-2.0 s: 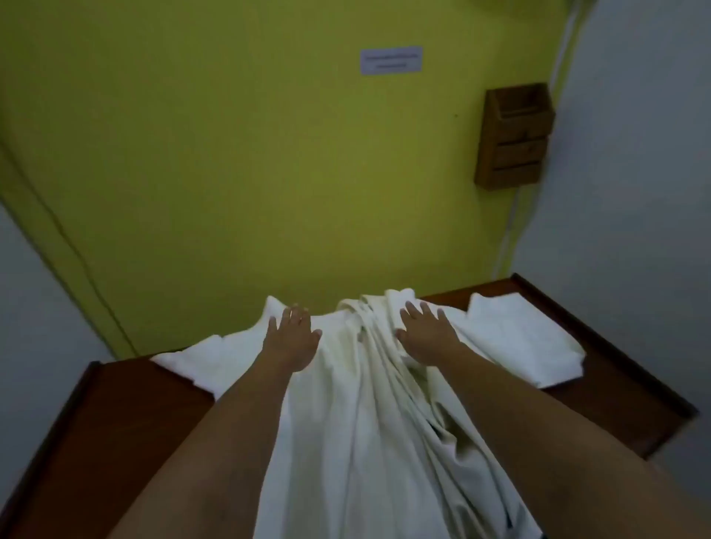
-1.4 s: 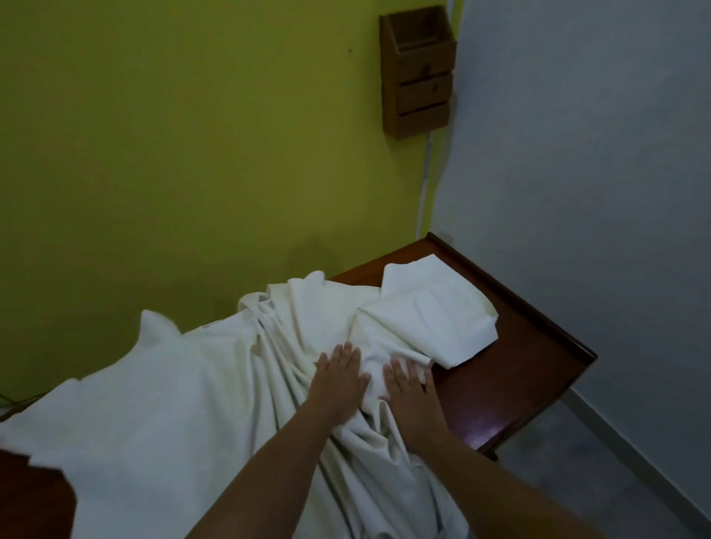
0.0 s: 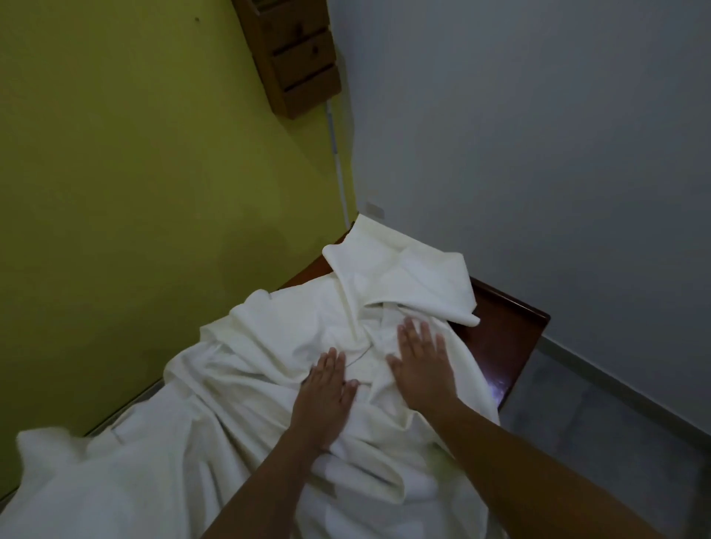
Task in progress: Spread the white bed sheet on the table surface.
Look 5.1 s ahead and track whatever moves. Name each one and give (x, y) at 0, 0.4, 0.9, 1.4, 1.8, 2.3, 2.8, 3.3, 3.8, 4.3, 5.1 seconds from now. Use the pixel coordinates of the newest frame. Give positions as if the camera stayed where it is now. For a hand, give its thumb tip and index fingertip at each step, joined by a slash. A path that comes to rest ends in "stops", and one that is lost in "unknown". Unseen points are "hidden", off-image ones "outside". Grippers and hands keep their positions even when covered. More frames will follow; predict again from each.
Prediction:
white bed sheet: (311, 395) (357, 379) (360, 379) (367, 357) (364, 362) (374, 362) (376, 366) (364, 372) (366, 366) (368, 363) (359, 370)
left hand: (351, 378)/(339, 348) (386, 340)/(368, 312) (408, 312)/(389, 289) (394, 251)/(377, 234) (397, 244)/(380, 225) (391, 232)/(375, 222) (428, 262)/(415, 246) (424, 267)/(411, 248) (427, 276)/(413, 256) (417, 254)/(401, 235) (378, 236)/(359, 228)
right hand: (392, 352)/(404, 321) (481, 356)/(502, 331) (454, 317)/(466, 285) (457, 290)/(466, 267) (457, 291)/(465, 269) (464, 294)/(474, 271) (515, 306)/(530, 293) (459, 306)/(482, 280) (507, 304)/(531, 291) (518, 278)/(542, 274) (468, 277)/(479, 272)

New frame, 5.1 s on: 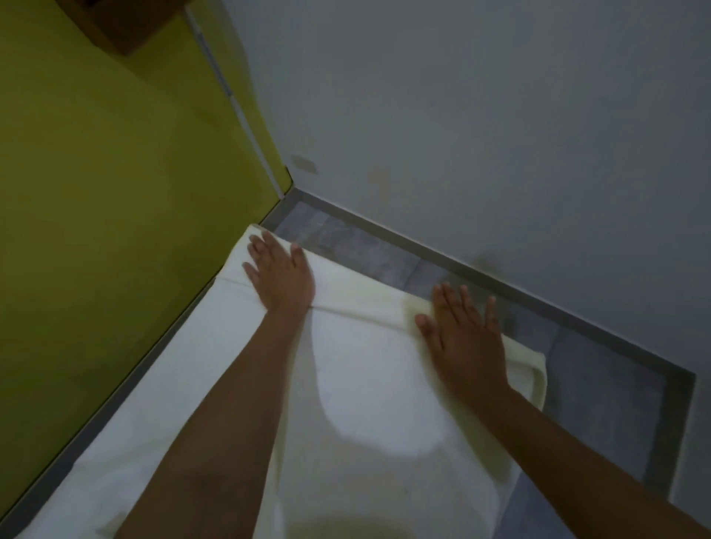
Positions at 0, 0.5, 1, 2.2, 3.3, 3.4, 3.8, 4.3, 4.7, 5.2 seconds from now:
white bed sheet: (306, 411) (311, 392) (309, 390) (277, 407) (290, 389) stops
left hand: (289, 248)/(259, 237) (303, 229)/(281, 213) (282, 240)/(250, 232) (423, 361)/(402, 321) (606, 398)/(576, 344) (618, 379)/(588, 326) (553, 297)/(529, 270) (488, 233)/(466, 215) (453, 210)/(424, 193) (332, 186)/(305, 178)
right hand: (423, 316)/(438, 289) (454, 363)/(466, 335) (447, 325)/(466, 310) (480, 355)/(490, 316) (694, 388)/(682, 350) (683, 373)/(671, 334) (609, 283)/(595, 257) (526, 211)/(507, 191) (469, 177)/(447, 164) (349, 156)/(327, 146)

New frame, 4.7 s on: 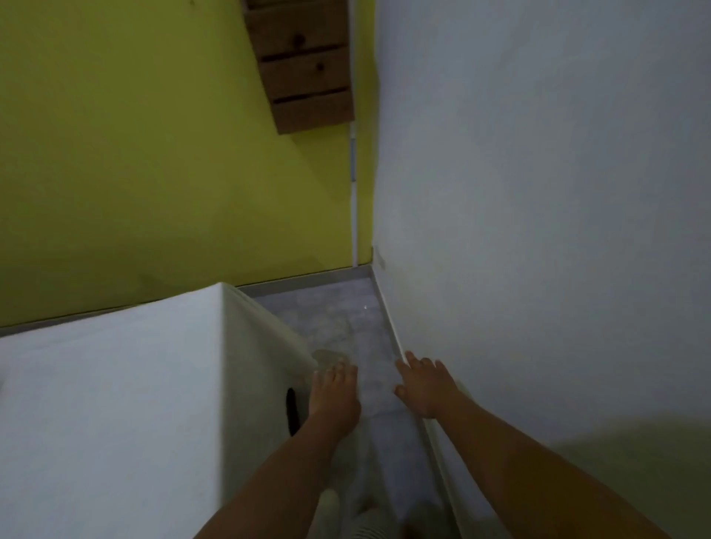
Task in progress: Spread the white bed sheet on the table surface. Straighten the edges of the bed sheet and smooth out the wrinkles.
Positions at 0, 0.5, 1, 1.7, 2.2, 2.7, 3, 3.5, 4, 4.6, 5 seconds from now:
white bed sheet: (144, 417) (144, 417) (144, 417) (144, 417) (144, 417) outside outside outside outside outside outside
left hand: (350, 395)/(350, 361) (308, 296)/(300, 277) (258, 245)/(242, 238) (139, 272)/(115, 280) (31, 293)/outside outside outside outside outside outside outside
right hand: (393, 382)/(397, 355) (339, 285)/(339, 266) (280, 235)/(276, 226) (161, 239)/(148, 240) (53, 268)/(35, 272) outside outside outside outside outside outside

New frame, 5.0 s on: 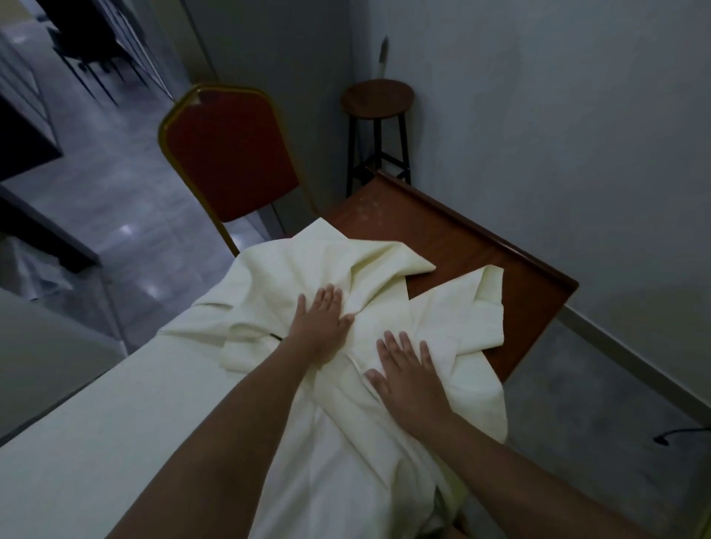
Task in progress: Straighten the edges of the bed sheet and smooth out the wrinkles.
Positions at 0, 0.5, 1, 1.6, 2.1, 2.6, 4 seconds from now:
white bed sheet: (294, 383) (311, 346) (327, 349) (348, 317) (374, 312) (350, 312) (392, 284)
left hand: (351, 311)/(338, 286) (351, 252)/(340, 234) (392, 294)/(383, 268) (445, 279)/(431, 257) (460, 264)/(439, 241) (445, 266)/(423, 246) (434, 193)/(415, 176)
right hand: (370, 367)/(381, 335) (425, 334)/(429, 307) (486, 321)/(490, 295) (470, 322)/(492, 297) (561, 346)/(571, 329) (514, 286)/(529, 261) (512, 271)/(527, 255)

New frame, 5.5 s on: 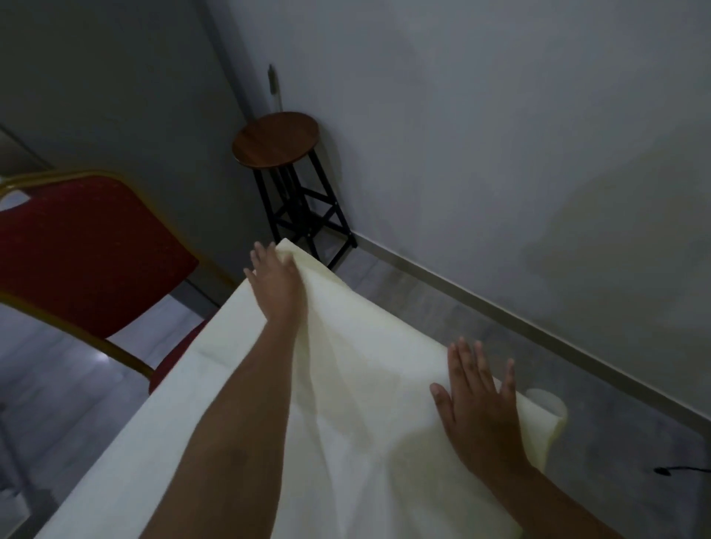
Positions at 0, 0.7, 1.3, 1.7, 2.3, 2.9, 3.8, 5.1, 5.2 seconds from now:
white bed sheet: (306, 422) (299, 461) (326, 477) (358, 529) (332, 513) (307, 422) (270, 407) (257, 369) (256, 376)
left hand: (280, 259)/(268, 246) (372, 311)/(344, 286) (430, 343)/(395, 317) (449, 358)/(406, 351) (374, 300)/(336, 303) (307, 268)/(273, 280) (279, 281)/(251, 294) (285, 286)/(261, 306) (287, 289)/(262, 308)
right hand: (439, 381)/(458, 354) (477, 402)/(484, 364) (570, 392)/(561, 355) (544, 350)/(523, 317) (429, 281)/(405, 255) (325, 253)/(295, 241) (300, 257)/(273, 244) (272, 266)/(269, 269) (270, 270)/(269, 275)

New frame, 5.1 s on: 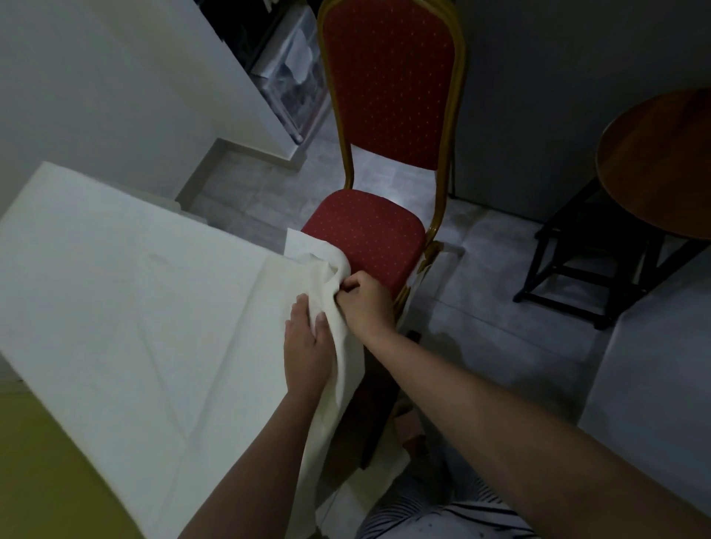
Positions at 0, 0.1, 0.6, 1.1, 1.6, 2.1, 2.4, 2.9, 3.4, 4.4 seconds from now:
white bed sheet: (172, 339) (169, 340) (173, 350) (184, 351) (190, 355) (174, 369) (171, 385) (168, 376) (200, 355) (239, 358)
left hand: (317, 314)/(301, 294) (320, 315)/(303, 295) (311, 316)/(302, 298) (313, 320)/(307, 299) (314, 327)/(303, 305) (322, 347)/(306, 327) (313, 392)/(301, 368) (279, 374)/(267, 350) (334, 304)/(320, 284) (348, 290)/(344, 275)
right hand: (338, 291)/(336, 289) (328, 293)/(329, 291) (354, 291)/(349, 295) (377, 291)/(386, 291) (427, 326)/(428, 311) (396, 315)/(395, 316) (420, 340)/(424, 345) (399, 306)/(389, 278) (428, 321)/(422, 302) (425, 393)/(418, 359)

